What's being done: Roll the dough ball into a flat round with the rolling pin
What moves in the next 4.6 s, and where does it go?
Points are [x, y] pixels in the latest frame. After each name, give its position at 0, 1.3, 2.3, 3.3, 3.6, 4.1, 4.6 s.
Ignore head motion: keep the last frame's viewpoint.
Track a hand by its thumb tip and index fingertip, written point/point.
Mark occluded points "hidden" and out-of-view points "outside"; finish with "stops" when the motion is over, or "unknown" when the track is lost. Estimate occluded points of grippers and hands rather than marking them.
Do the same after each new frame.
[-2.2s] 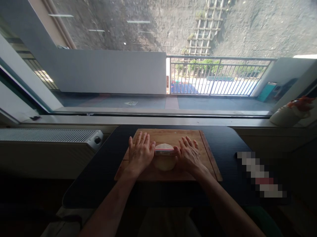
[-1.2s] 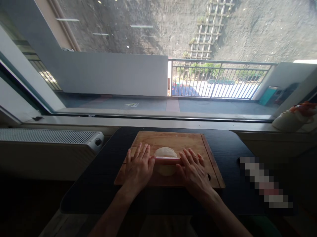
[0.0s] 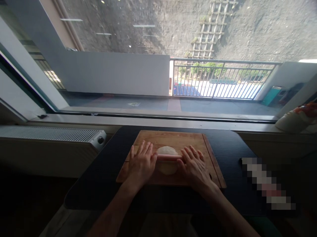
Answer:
wooden rolling pin with red and white label: [168, 157] [168, 159] [167, 151] [167, 147] [167, 153] stops
left hand: [157, 151]/[154, 142] [157, 152]/[154, 142] [157, 144]/[153, 136] [158, 135]/[155, 128] [158, 143]/[155, 136] [157, 146]/[155, 139] [160, 138]/[156, 134]
right hand: [180, 157]/[181, 148] [180, 157]/[181, 147] [179, 147]/[182, 141] [180, 138]/[181, 137] [178, 150]/[179, 145] [178, 149]/[177, 146] [173, 138]/[173, 140]

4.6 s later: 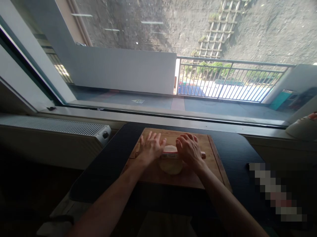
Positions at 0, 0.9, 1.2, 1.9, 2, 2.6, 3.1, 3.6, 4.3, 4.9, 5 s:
left hand: [165, 138]/[161, 133] [165, 138]/[160, 132] [165, 142]/[160, 134] [165, 140]/[160, 132] [166, 142]/[161, 134] [165, 137]/[160, 130] [166, 137]/[162, 131] [168, 144]/[164, 135] [169, 139]/[163, 132] [168, 144]/[163, 135] [168, 142]/[163, 135]
right hand: [178, 138]/[177, 140] [181, 144]/[181, 145] [180, 146]/[180, 148] [181, 144]/[181, 146] [181, 146]/[180, 148] [182, 141]/[182, 143] [181, 143]/[182, 145] [182, 146]/[182, 149] [183, 143]/[183, 145] stops

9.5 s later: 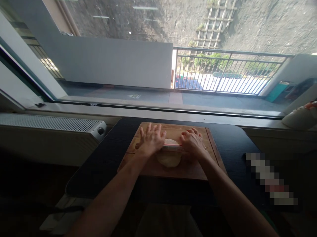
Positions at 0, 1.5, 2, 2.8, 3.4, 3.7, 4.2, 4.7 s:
right hand: [183, 136]/[182, 139] [181, 130]/[180, 129] [181, 129]/[180, 127] [180, 129]/[180, 129] [179, 126]/[180, 124] [181, 126]/[180, 126] [182, 129]/[182, 129] [184, 133]/[182, 133]

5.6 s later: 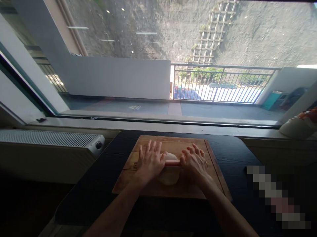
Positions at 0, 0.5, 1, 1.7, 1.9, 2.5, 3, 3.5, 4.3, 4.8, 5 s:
wooden rolling pin with red and white label: [171, 163] [171, 161] [171, 157] [171, 160] [171, 157] [171, 161] [171, 157] [171, 156] [193, 145] stops
left hand: [166, 149]/[161, 140] [166, 149]/[161, 140] [166, 144]/[161, 138] [166, 146]/[161, 138] [166, 143]/[160, 137] [166, 145]/[161, 138] [167, 145]/[162, 137] [165, 142]/[161, 137] [159, 150]/[163, 149] [174, 150]/[168, 153] [174, 161]/[170, 159]
right hand: [183, 151]/[182, 149] [183, 151]/[182, 150] [182, 147]/[182, 148] [182, 148]/[182, 146] [182, 146]/[182, 143] [182, 149]/[182, 146] [183, 148]/[183, 146] [183, 146]/[182, 146] [196, 153]/[195, 150] stops

